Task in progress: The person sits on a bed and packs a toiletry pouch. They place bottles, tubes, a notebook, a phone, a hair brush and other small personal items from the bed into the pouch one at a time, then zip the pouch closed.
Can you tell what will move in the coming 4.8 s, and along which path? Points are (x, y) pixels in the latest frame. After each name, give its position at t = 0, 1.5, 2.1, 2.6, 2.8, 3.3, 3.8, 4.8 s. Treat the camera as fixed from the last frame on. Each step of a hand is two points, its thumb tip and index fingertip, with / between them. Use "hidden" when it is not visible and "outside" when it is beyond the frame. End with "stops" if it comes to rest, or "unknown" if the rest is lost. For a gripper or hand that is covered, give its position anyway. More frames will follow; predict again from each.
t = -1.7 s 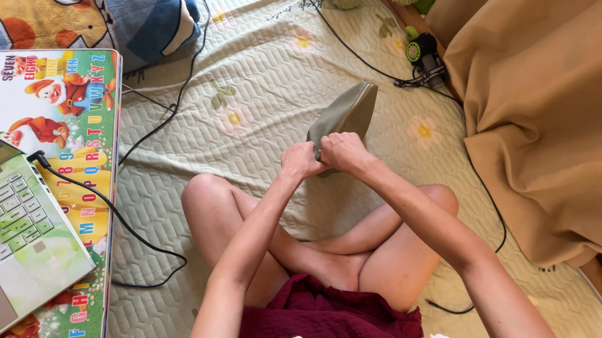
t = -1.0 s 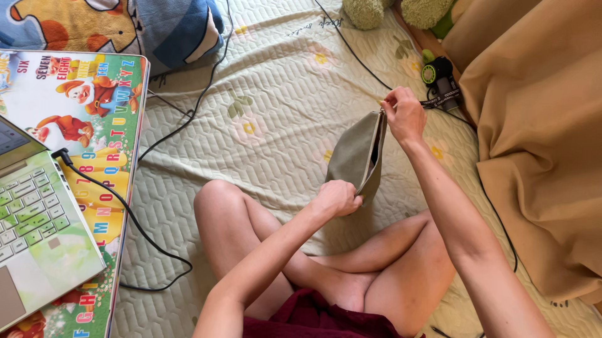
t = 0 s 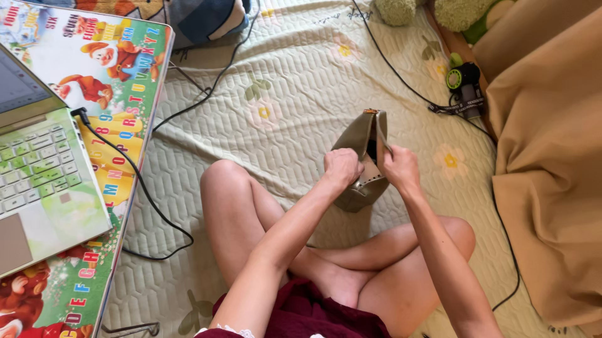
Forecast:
olive green zip pouch: (363, 160) (358, 166) (372, 154) (370, 146) stops
small spiral notebook: (369, 175) (372, 146) (399, 167) (401, 166) (406, 163) stops
black compact case: hidden hidden hidden hidden (368, 157) (426, 143) (419, 161) (393, 139)
left hand: (366, 158)/(350, 154) (322, 166)/(329, 137) (345, 166)/(354, 149) (339, 182)/(350, 149) (357, 184)/(359, 137) (410, 178)/(427, 112) (410, 188)/(431, 126) (326, 167)/(330, 160)
right hand: (385, 147)/(386, 150) (385, 147)/(387, 141) (405, 164)/(415, 165) (404, 163)/(412, 157) (403, 153)/(402, 151) (428, 150)/(401, 157) (414, 159)/(404, 151) (400, 148)/(401, 154)

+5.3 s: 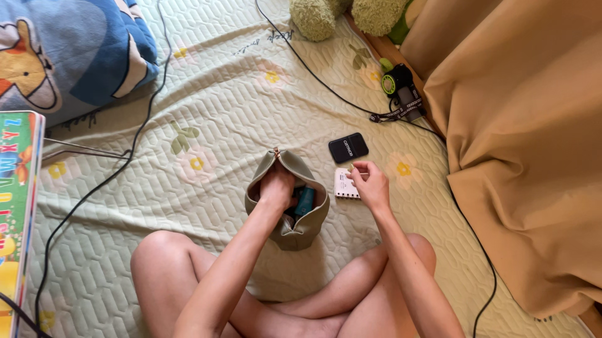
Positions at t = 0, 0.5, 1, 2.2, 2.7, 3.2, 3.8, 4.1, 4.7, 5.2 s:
olive green zip pouch: (288, 199) (288, 199) (288, 199) (288, 199) (288, 199) (280, 204) (266, 235) (283, 212) (256, 171) (255, 165)
cream power bank with cable: hidden hidden (296, 167) (397, 166) stops
yellowish bottle with white cap: hidden hidden hidden hidden hidden hidden (294, 196) (369, 169) (336, 148) (331, 149)
left hand: (292, 203)/(283, 174) (305, 213)/(282, 168) (303, 185)/(298, 158) (286, 199)/(279, 173) (300, 219)/(284, 179) (316, 224)/(313, 211) (275, 183)/(259, 170) (266, 154)/(263, 155) (255, 156)/(237, 147) (245, 163)/(243, 169)
right hand: (355, 171)/(355, 167) (338, 190)/(336, 182) (333, 198)/(315, 192) (404, 161)/(403, 162) (398, 167)/(416, 171) (295, 191)/(294, 172) (302, 203)/(300, 185) (371, 174)/(371, 164) (334, 154)/(340, 140) (305, 137)/(309, 124)

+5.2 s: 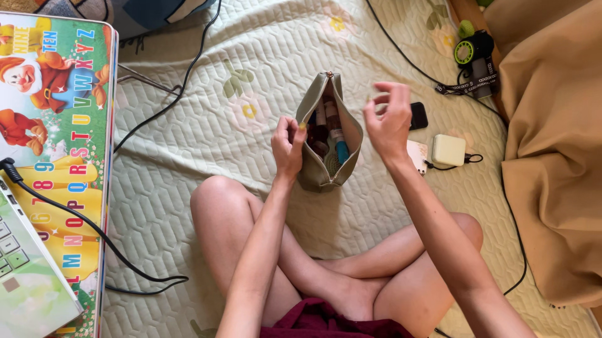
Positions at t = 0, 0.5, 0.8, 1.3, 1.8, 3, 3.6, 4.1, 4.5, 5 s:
small white bottle: hidden hidden (360, 114) (383, 146) (379, 140) stops
left hand: (303, 125)/(297, 131) (318, 140)/(297, 136) (316, 142)/(297, 135) (326, 143)/(316, 133) (314, 149)/(314, 147) (332, 129)/(332, 118) (298, 164)/(296, 153) (287, 161)/(286, 158) (319, 119)/(312, 118) (380, 150)/(365, 144)
right hand: (369, 107)/(376, 93) (304, 137)/(305, 121) (360, 125)/(375, 106) (378, 150)/(391, 136) (381, 162)/(400, 147) (373, 171)/(398, 154) (368, 177)/(396, 160) (395, 170)/(413, 157) (392, 171)/(404, 158) (381, 162)/(396, 143)

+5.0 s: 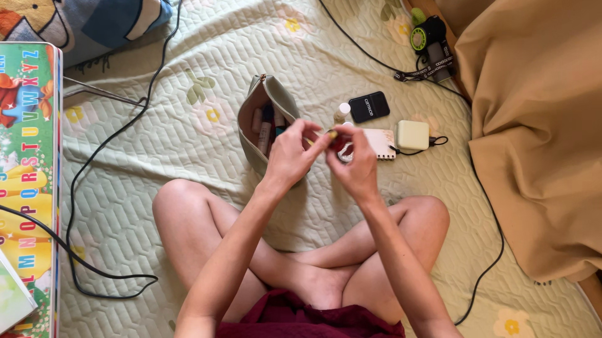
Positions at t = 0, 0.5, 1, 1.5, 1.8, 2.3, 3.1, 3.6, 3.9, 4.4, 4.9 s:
olive green zip pouch: (269, 127) (269, 127) (269, 127) (269, 127) (269, 127) (269, 127) (269, 127) (279, 135) stops
dark red small bottle: (337, 142) (363, 90) (352, 91) stops
blue tube with white cap: hidden hidden hidden (280, 115) (294, 98) (325, 86) stops
slim white cylindrical bottle: hidden hidden hidden hidden hidden hidden (266, 108) (357, 104) (398, 119) stops
left hand: (324, 136)/(314, 133) (281, 137)/(276, 119) (282, 141)/(285, 132) (288, 115)/(278, 103) (287, 99)/(277, 95) (283, 133)/(276, 113) (282, 118)/(258, 103) (270, 111)/(264, 109) (256, 113)/(251, 107) (270, 123)/(255, 110) (284, 149)/(264, 137)
right hand: (330, 149)/(339, 128) (358, 94)/(367, 84) (356, 92)/(375, 79) (310, 120)/(314, 97) (308, 115)/(312, 99) (333, 99)/(336, 85) (320, 111)/(327, 96) (361, 114)/(369, 103) (396, 117)/(405, 116) (392, 125)/(415, 113) (364, 146)/(377, 132)

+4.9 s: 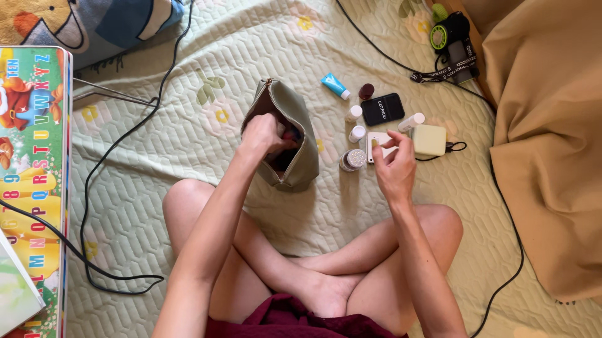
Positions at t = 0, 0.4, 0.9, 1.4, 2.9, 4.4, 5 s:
small pale pink bottle: hidden (298, 130) (403, 138) (386, 175) (394, 173) stops
left hand: (293, 148)/(274, 135) (315, 112)/(298, 125) (283, 115)/(278, 113) (289, 145)/(277, 121) (291, 130)/(283, 119) (294, 113)/(291, 104) (319, 120)/(304, 103)
right hand: (375, 148)/(389, 134) (318, 162)/(333, 131) (399, 142)/(411, 131) (384, 178)/(392, 168) (351, 95)/(360, 82) (337, 119)/(336, 108) (311, 114)/(328, 97)

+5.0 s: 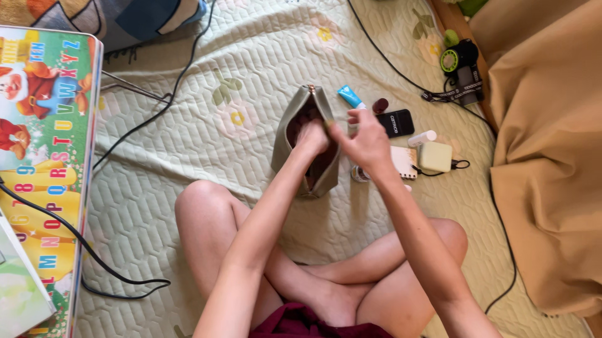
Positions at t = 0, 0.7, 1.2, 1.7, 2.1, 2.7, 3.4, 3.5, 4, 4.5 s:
olive green zip pouch: (307, 143) (275, 148) (267, 148) stops
clear bottle with white top: hidden hidden hidden (305, 108) (347, 95) (343, 113) stops
red pen: hidden hidden hidden hidden hidden hidden (261, 125) (265, 127) (367, 142) (345, 188)
thin grey cosmetic pencil: hidden hidden hidden hidden hidden hidden (243, 124) (226, 119) (337, 131) hidden
left hand: (329, 133)/(315, 115) (292, 133)/(281, 118) (285, 124)/(288, 138) (289, 138)/(277, 128) (286, 127)/(277, 120) (295, 133)/(291, 111) (261, 116)/(269, 111) (250, 111)/(267, 105) (340, 128)/(343, 133) (343, 160)/(314, 144)
right hand: (334, 130)/(350, 114) (304, 134)/(315, 123) (317, 145)/(324, 132) (324, 108)/(313, 110) (339, 100)/(352, 82) (339, 121)/(348, 95) (302, 146)/(303, 125) (300, 153)/(301, 131) (373, 167)/(366, 167) (351, 199)/(361, 198)

